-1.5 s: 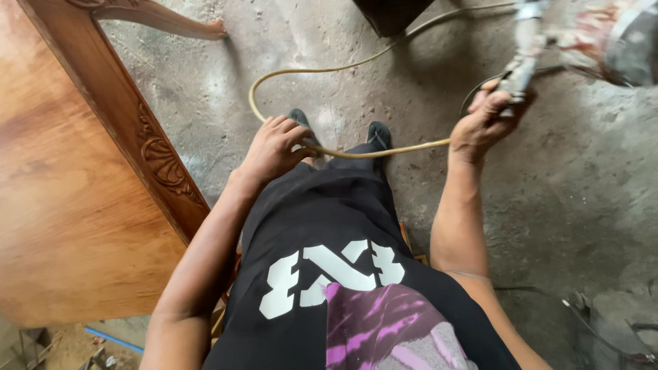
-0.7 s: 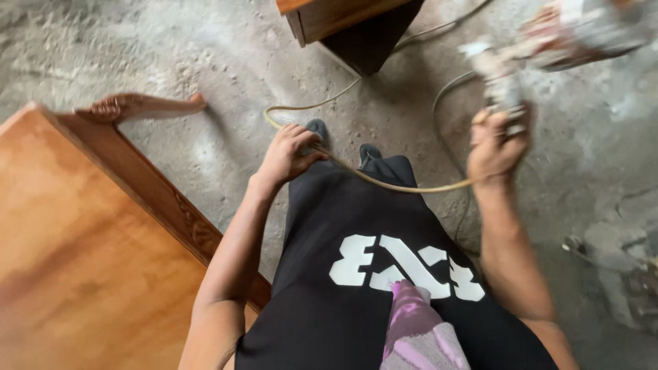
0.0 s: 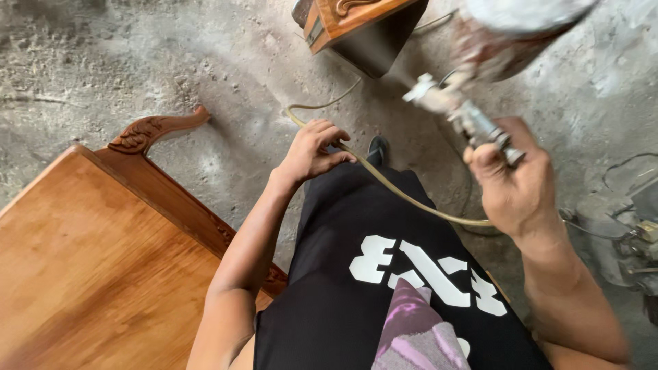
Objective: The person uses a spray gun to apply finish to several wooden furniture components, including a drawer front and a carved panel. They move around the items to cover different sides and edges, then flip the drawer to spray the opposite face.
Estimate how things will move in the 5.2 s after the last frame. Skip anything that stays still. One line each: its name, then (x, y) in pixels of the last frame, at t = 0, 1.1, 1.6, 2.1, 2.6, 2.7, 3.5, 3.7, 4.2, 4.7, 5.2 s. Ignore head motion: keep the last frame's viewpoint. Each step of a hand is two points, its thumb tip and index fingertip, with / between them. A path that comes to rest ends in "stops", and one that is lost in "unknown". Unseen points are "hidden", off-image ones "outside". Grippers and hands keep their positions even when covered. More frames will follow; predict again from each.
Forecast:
metal spray gun with cup: (468, 87) hidden (503, 57) (548, 4) (542, 28) (541, 33) (533, 67) (506, 90) (448, 131) (527, 75) (512, 115)
yellow air hose: (355, 157) (390, 149) (363, 149) (369, 146) (388, 141) (388, 140) (384, 153) (381, 157) (363, 158) (363, 159) (378, 155)
left hand: (354, 161)/(344, 140) (382, 150)/(376, 133) (356, 149)/(347, 130) (361, 148)/(353, 130) (380, 143)/(374, 125) (382, 142)/(375, 125) (378, 159)/(376, 139) (374, 161)/(371, 142) (359, 160)/(357, 143) (356, 160)/(353, 143) (367, 155)/(363, 140)
right hand: (488, 148)/(477, 145) outside (522, 95)/(507, 114) (576, 14)/(544, 64) outside/(638, 15) outside/(645, 12) (566, 114)/(535, 126) (526, 156)/(521, 154) (451, 200)/(462, 175) (520, 134)/(507, 133) (501, 156)/(499, 139)

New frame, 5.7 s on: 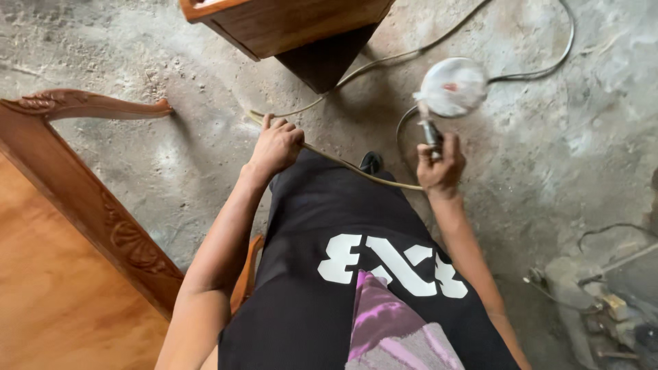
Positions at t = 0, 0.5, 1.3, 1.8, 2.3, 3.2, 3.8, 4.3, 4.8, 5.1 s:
metal spray gun with cup: (442, 105) (466, 94) (408, 97) (398, 93) (385, 97) (386, 96) (310, 140) (305, 116) (339, 121) (409, 121)
yellow air hose: (314, 150) (366, 151) (345, 186) (332, 181) (290, 172) (289, 180) (284, 191) (290, 191) (285, 190) (301, 188)
left hand: (299, 142)/(299, 141) (356, 155)/(349, 147) (341, 191)/(330, 186) (326, 186)/(319, 180) (287, 174)/(280, 166) (280, 183)/(275, 174) (272, 193)/(268, 186) (279, 193)/(274, 187) (273, 190)/(269, 181) (289, 190)/(286, 181)
right hand: (419, 141)/(434, 134) (453, 134)/(461, 118) (403, 130)/(410, 123) (394, 127)/(394, 126) (382, 111)/(377, 115) (365, 120)/(369, 122) (313, 170)/(324, 150) (310, 146)/(321, 138) (335, 152)/(344, 141) (391, 147)/(397, 139)

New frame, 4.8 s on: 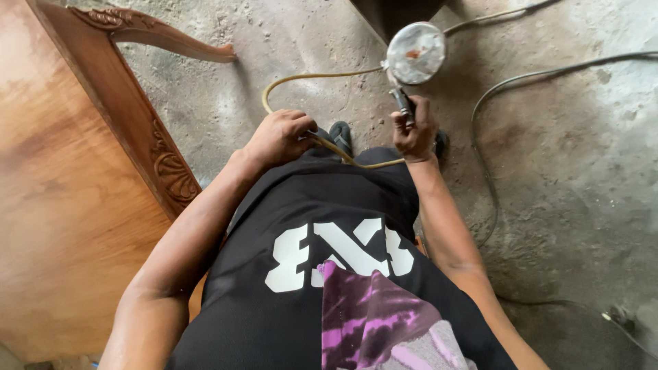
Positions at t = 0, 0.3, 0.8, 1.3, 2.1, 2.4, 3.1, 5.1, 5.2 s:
metal spray gun with cup: (409, 70) (506, 79) (555, 27) (598, 37) outside outside hidden hidden hidden
yellow air hose: (329, 146) (347, 146) (405, 139) (435, 119) (512, 56) outside outside outside hidden
left hand: (315, 142)/(313, 131) (333, 145)/(331, 134) (394, 139)/(391, 125) (403, 112)/(398, 97) (476, 68)/(456, 47) (486, 12)/outside outside outside outside
right hand: (396, 109)/(409, 99) (472, 110)/(481, 102) (524, 67)/(532, 72) (577, 93)/(584, 68) outside outside unknown

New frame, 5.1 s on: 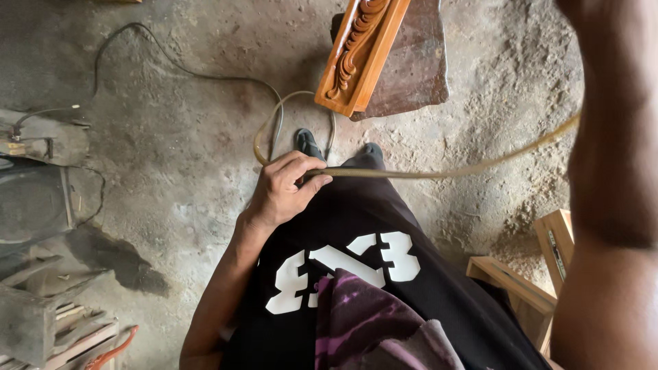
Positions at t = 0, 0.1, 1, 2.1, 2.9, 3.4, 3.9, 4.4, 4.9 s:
metal spray gun with cup: hidden hidden (583, 46) (419, 76) (502, 32) (507, 79) (393, 137) (238, 193) (267, 290)
yellow air hose: (344, 173) (352, 177) (374, 186) (368, 184) (357, 171) (342, 178) (288, 211) (144, 228) (211, 239)
left hand: (329, 179)/(323, 166) (335, 180)/(328, 167) (353, 187)/(350, 172) (362, 179)/(360, 169) (337, 174)/(337, 164) (323, 172)/(324, 161) (298, 167)/(298, 151) (241, 248)/(254, 246) (270, 287)/(282, 287)

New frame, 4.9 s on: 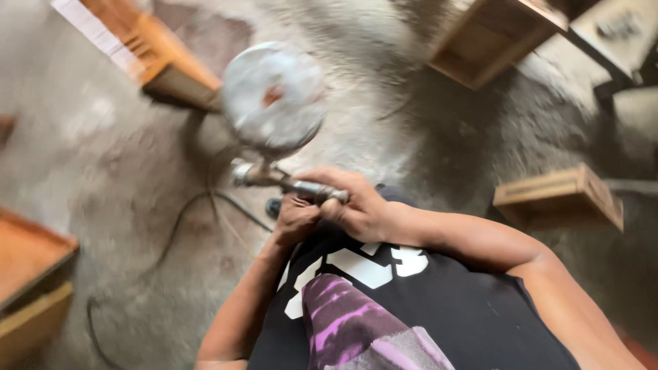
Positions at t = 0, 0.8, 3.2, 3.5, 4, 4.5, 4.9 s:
metal spray gun with cup: (272, 144) outside hidden hidden hidden hidden hidden
yellow air hose: (221, 211) (567, 136) outside stops
left hand: (330, 206)/(338, 197) (586, 175)/(582, 175) outside outside (537, 194)/(541, 202) (489, 243)/(476, 230) (383, 212)/(373, 200)
right hand: (330, 210)/(301, 178) outside outside outside (590, 190)/(597, 188) (494, 236)/(495, 236) (385, 200)/(379, 201)

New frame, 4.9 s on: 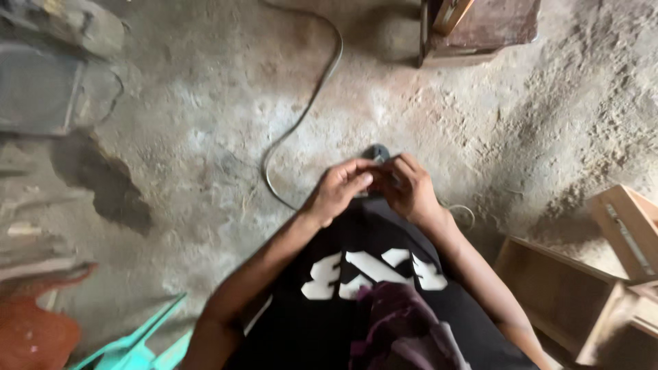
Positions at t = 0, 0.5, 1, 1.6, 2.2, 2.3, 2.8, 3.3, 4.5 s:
left hand: (370, 182)/(379, 173) (343, 59)/(341, 73) outside outside outside outside outside outside outside
right hand: (382, 183)/(382, 174) (361, 57)/(367, 52) outside outside outside outside outside outside outside

